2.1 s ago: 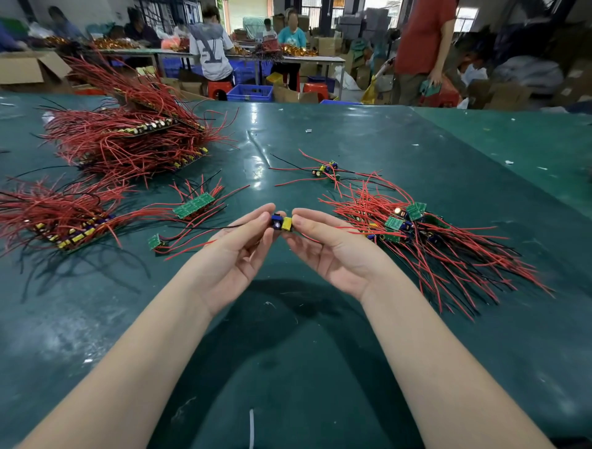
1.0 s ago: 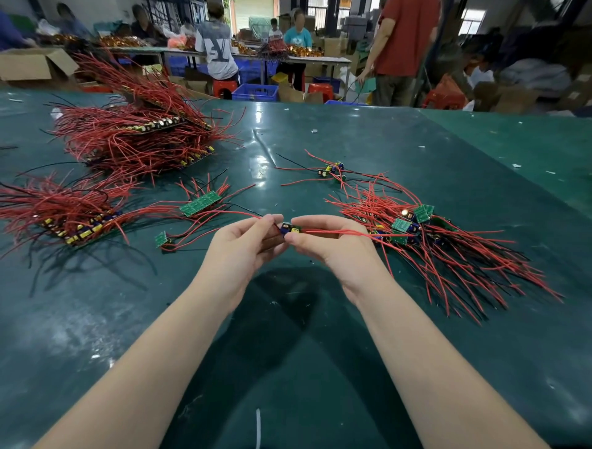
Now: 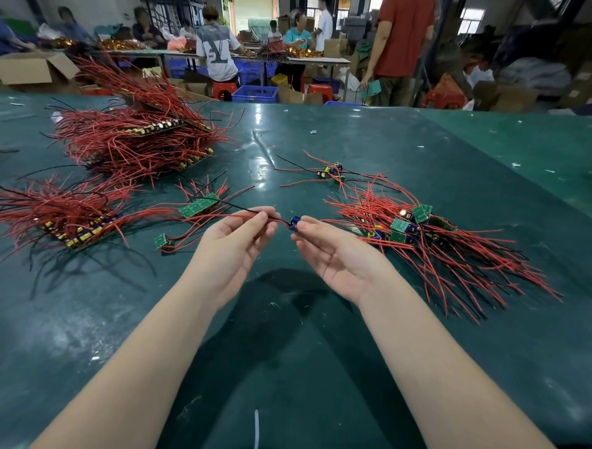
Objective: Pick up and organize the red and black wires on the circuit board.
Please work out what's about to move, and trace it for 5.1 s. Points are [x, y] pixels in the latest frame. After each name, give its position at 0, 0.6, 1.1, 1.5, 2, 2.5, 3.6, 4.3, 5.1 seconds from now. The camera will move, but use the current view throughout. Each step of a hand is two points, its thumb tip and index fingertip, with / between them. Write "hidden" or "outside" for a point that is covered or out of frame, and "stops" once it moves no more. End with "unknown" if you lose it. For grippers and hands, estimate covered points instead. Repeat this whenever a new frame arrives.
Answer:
small circuit board with red and black wires: [296, 223] [294, 223] [290, 224] [294, 226] [296, 226] [293, 236] [285, 233] [287, 233] [290, 230]
left hand: [263, 216]/[273, 212] [258, 206]/[272, 200] [248, 209]/[256, 205] [229, 204]/[236, 195] [218, 200]/[234, 199] [201, 200]/[214, 201] [272, 232]/[279, 226] [263, 211]/[275, 207] [257, 215]/[268, 204]
right hand: [295, 228]/[297, 222] [292, 227]/[294, 222] [289, 232]/[292, 224] [291, 234]/[294, 224] [295, 234]/[297, 225] [294, 245]/[295, 232] [285, 242]/[289, 230] [287, 240]/[289, 230] [289, 235]/[289, 228]

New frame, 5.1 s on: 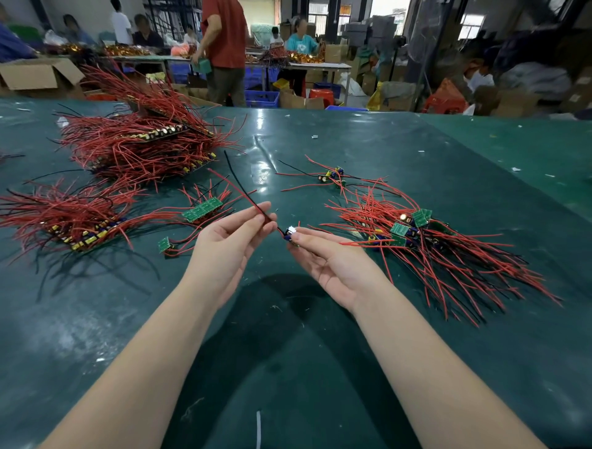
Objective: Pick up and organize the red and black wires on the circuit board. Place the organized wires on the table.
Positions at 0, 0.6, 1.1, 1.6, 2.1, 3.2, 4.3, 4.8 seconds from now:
small circuit board with red and black wires: [290, 234] [286, 235] [285, 237] [285, 240] [283, 245] [294, 228] [408, 221] [409, 221]
small circuit board with red and black wires: [167, 246] [167, 246] [167, 246] [167, 246] [167, 246] [167, 246] [167, 246] [219, 238]
left hand: [259, 219]/[270, 209] [248, 208]/[255, 197] [230, 196]/[242, 198] [225, 197]/[241, 194] [211, 201]/[226, 201] [212, 206]/[222, 208] [227, 215]/[245, 215] [183, 252]/[175, 237]
right hand: [289, 240]/[290, 232] [284, 244]/[286, 234] [283, 246]/[286, 236] [284, 248]/[286, 238] [285, 252]/[286, 241] [300, 236]/[299, 223] [413, 216]/[408, 196] [360, 215]/[349, 207]

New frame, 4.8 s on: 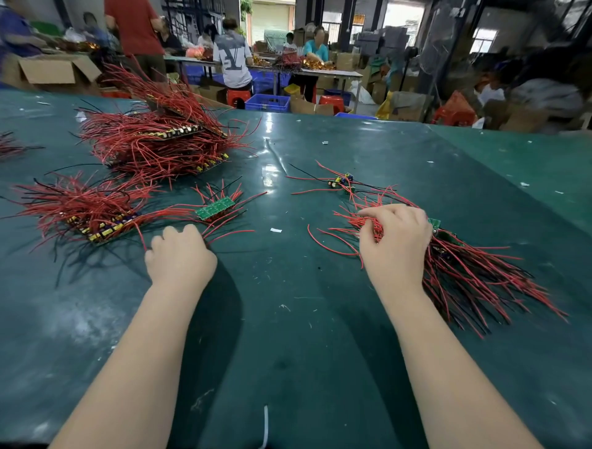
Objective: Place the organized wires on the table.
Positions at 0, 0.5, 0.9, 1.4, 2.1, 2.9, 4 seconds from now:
small circuit board with red and black wires: [238, 237] [288, 232] [301, 246] [290, 244] [296, 229] [299, 228] [298, 238]
left hand: [196, 249]/[189, 234] [279, 229]/[294, 224] [296, 242]/[308, 237] [282, 230]/[285, 231] [282, 222]/[283, 219] [294, 230]/[292, 220] [298, 240]/[299, 228]
right hand: [371, 222]/[360, 214] [304, 231]/[297, 238] [305, 236]/[305, 232] [299, 242]/[299, 240] [304, 234]/[312, 231] [308, 233]/[308, 223] [316, 232]/[320, 225]

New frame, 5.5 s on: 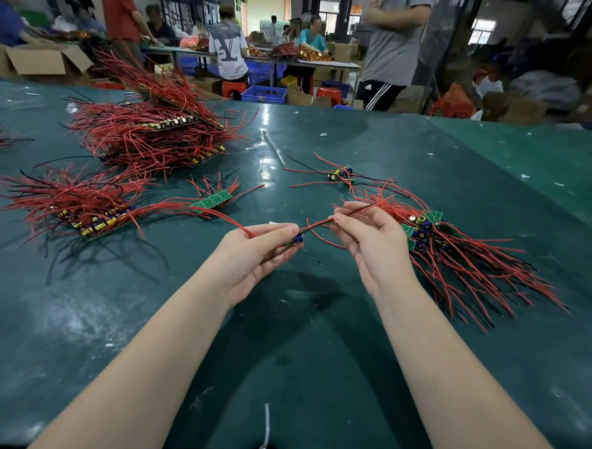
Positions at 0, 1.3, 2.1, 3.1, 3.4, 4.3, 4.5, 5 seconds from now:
small circuit board with red and black wires: [295, 237] [292, 238] [286, 238] [283, 233] [283, 232] [284, 237] [284, 232] [302, 234]
left hand: [295, 232]/[301, 230] [294, 230]/[295, 229] [285, 230]/[289, 229] [282, 225]/[284, 224] [282, 224]/[285, 223] [284, 228]/[286, 227] [284, 225]/[285, 224] [291, 231]/[306, 224]
right hand: [333, 219]/[343, 206] [354, 214]/[352, 205] [361, 214]/[356, 211] [365, 215]/[358, 213] [362, 217]/[359, 215] [374, 199]/[360, 208] [349, 205]/[339, 216] [298, 239]/[298, 234]

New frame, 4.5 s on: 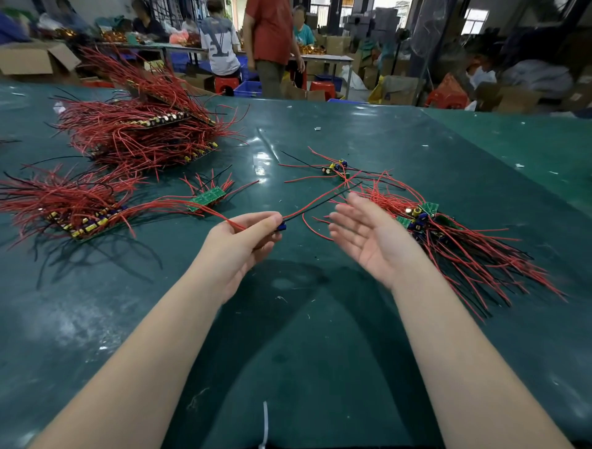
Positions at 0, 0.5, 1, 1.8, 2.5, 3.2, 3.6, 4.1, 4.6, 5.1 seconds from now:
small circuit board with red and black wires: [278, 226] [297, 227] [300, 218] [305, 220] [306, 204] [296, 201] [301, 207] stops
left hand: [278, 218]/[279, 218] [285, 224]/[300, 217] [275, 218]/[274, 215] [283, 213]/[288, 211] [280, 200]/[283, 197] [273, 195]/[279, 195] [279, 205]/[278, 200] [271, 201]/[274, 200] [273, 210]/[275, 209] [274, 205]/[273, 203]
right hand: [343, 196]/[333, 209] [293, 232]/[292, 228] [294, 224]/[299, 220] [297, 229]/[306, 223] [299, 209]/[303, 203] [297, 199]/[294, 201] [301, 210]/[300, 209] [297, 209]/[296, 209] [290, 220]/[298, 214] [293, 215]/[294, 215]

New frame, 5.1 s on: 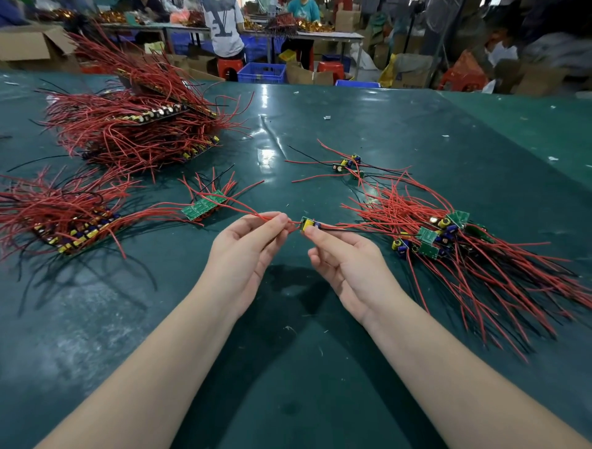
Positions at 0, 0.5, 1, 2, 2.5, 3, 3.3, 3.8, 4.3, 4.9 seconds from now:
small circuit board with red and black wires: [309, 225] [315, 224] [310, 229] [311, 227] [313, 228] [309, 228] [306, 230] [303, 232] [309, 226] [334, 213]
left hand: [281, 219]/[280, 217] [282, 219]/[285, 223] [283, 230]/[288, 230] [274, 218]/[281, 217] [277, 213]/[289, 209] [263, 211]/[264, 201] [250, 210]/[254, 196] [227, 197]/[246, 191] [215, 196]/[229, 190] [219, 192]/[239, 190]
right hand: [303, 231]/[303, 229] [310, 229]/[311, 225] [305, 238]/[312, 229] [307, 233]/[307, 230] [309, 231]/[307, 230] [304, 233]/[307, 231] [300, 236]/[305, 233] [296, 238]/[302, 238] [304, 233]/[308, 231] [329, 217]/[333, 214]

